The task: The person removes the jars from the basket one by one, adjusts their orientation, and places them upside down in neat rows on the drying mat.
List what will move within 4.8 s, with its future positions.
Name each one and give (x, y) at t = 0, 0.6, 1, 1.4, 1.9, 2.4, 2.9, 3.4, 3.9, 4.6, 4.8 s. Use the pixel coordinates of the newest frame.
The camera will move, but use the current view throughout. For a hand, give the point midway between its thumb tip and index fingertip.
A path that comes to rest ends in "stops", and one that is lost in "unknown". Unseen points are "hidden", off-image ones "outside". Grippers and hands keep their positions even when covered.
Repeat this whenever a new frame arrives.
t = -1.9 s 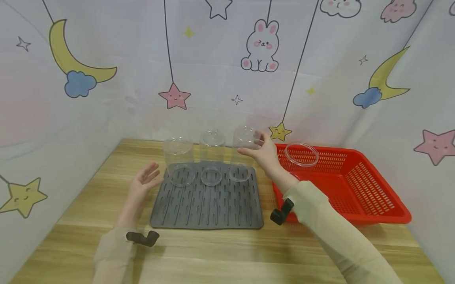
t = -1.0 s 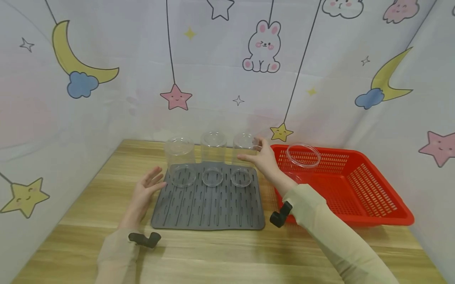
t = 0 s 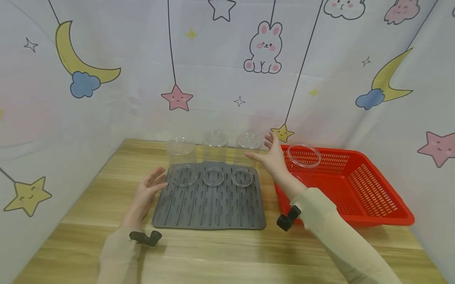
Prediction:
large clear plastic jar: (299, 169) (299, 169) (299, 169) (299, 169) (299, 169) (299, 169) (300, 169) (306, 160) (314, 141) (292, 140) (281, 149)
right hand: (254, 140) (301, 126) (317, 142) (313, 158) (305, 162) (300, 162) (299, 160) (306, 150) (310, 135) (276, 140) (263, 149)

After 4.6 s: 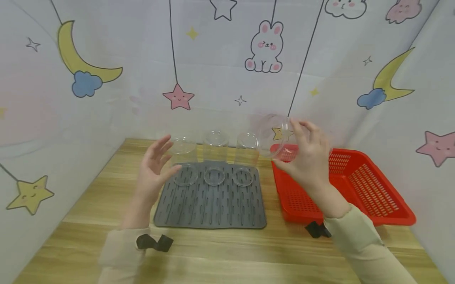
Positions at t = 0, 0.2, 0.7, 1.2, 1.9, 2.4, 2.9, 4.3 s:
large clear plastic jar: (293, 140) (281, 148) (261, 165) (249, 170) (244, 170) (236, 165) (233, 162) (224, 161)
left hand: (172, 152) (184, 156) (209, 164) (216, 169) (216, 171) (207, 167) (204, 165) (190, 158)
right hand: (277, 140) (263, 148) (238, 169) (227, 176) (223, 180) (246, 158) (263, 152) (248, 153)

